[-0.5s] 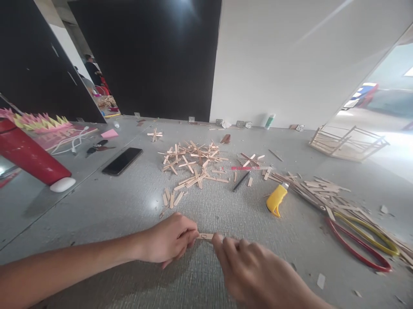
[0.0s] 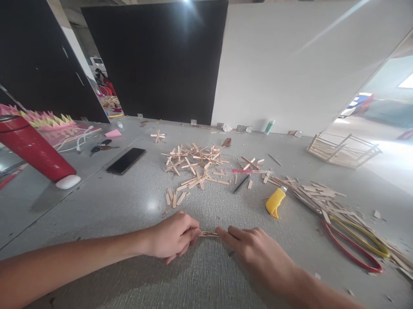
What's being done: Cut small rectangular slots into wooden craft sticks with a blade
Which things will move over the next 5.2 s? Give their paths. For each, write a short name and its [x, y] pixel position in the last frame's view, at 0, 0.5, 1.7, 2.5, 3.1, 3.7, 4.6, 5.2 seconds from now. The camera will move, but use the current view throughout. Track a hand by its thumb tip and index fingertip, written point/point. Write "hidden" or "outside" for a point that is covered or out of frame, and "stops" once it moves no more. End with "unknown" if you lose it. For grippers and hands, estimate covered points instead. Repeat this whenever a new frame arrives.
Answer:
wooden craft stick with rectangular slot: [208, 235] [202, 236] [206, 223] [207, 218] [207, 219] [207, 216] [207, 215] [214, 238]
slim gold-handled craft knife: hidden hidden [212, 253] [219, 232] [214, 244] [219, 230] [214, 237] [234, 242]
left hand: [207, 238]/[193, 252] [207, 240]/[190, 253] [201, 228]/[193, 247] [198, 224]/[193, 244] [200, 223]/[193, 244] [200, 224]/[192, 244] [199, 224]/[192, 243] [200, 252]/[200, 267]
right hand: [246, 250]/[224, 239] [219, 259]/[219, 264] [204, 260]/[196, 254] [226, 246]/[215, 245] [211, 240]/[216, 261] [221, 233]/[227, 251] [215, 237]/[214, 247] [232, 238]/[247, 259]

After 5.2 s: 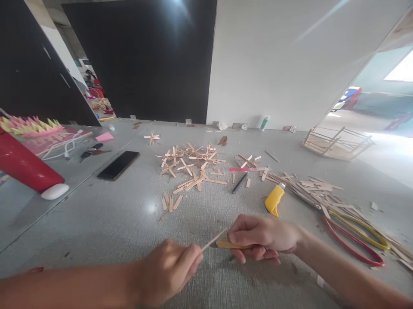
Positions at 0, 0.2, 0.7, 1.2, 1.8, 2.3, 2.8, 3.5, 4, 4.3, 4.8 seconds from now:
wooden craft stick with rectangular slot: [212, 241] [205, 227] [202, 217] [200, 225] [200, 220] [209, 223] [193, 220] [194, 220] [194, 218] [194, 216] [193, 215]
slim gold-handled craft knife: [233, 245] [230, 241] [215, 230] [225, 240] [227, 244] [223, 222] [207, 225] [212, 219] [210, 214] [209, 212] [208, 210]
left hand: [198, 258]/[199, 274] [198, 251]/[201, 260] [193, 239]/[193, 252] [195, 245]/[198, 259] [204, 244]/[199, 269] [203, 235]/[198, 208] [203, 228]/[201, 232] [205, 227]/[203, 229] [204, 226]/[206, 216] [202, 226]/[204, 221] [203, 226]/[205, 224]
right hand: [231, 241]/[248, 263] [223, 235]/[237, 259] [216, 229]/[225, 249] [221, 234]/[225, 256] [229, 253]/[221, 260] [239, 233]/[231, 237] [219, 228]/[219, 234] [226, 223]/[214, 208] [229, 217]/[214, 208] [229, 218]/[219, 209] [225, 221]/[217, 216]

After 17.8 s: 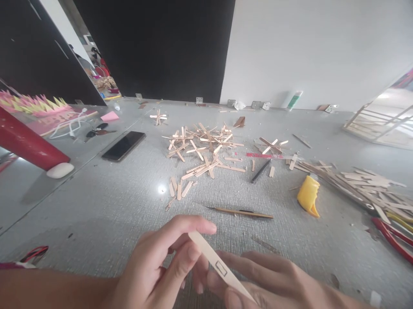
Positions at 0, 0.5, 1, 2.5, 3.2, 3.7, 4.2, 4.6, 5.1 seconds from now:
wooden craft stick with rectangular slot: [220, 268] [220, 265] [219, 253] [226, 231] [220, 233] [221, 234] [220, 231] [221, 235] [210, 227]
left hand: [205, 244]/[218, 235] [204, 242]/[218, 235] [205, 242]/[216, 239] [221, 241]/[211, 272] [209, 230]/[214, 255] [212, 231]/[212, 265] [214, 233]/[211, 258] [220, 241]/[212, 262] [211, 231]/[198, 251]

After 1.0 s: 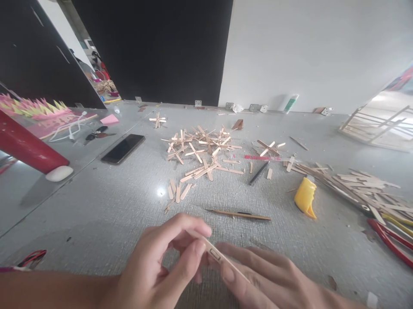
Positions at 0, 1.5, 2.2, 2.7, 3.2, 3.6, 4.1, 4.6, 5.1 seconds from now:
wooden craft stick with rectangular slot: [216, 255] [224, 233] [218, 236] [219, 237] [218, 233] [219, 238] [209, 230] [211, 239] [211, 241]
left hand: [203, 245]/[214, 241] [219, 243]/[210, 275] [207, 232]/[213, 257] [210, 234]/[210, 268] [212, 235]/[209, 260] [218, 243]/[211, 265] [209, 233]/[196, 254] [212, 235]/[213, 250] [213, 241]/[209, 249]

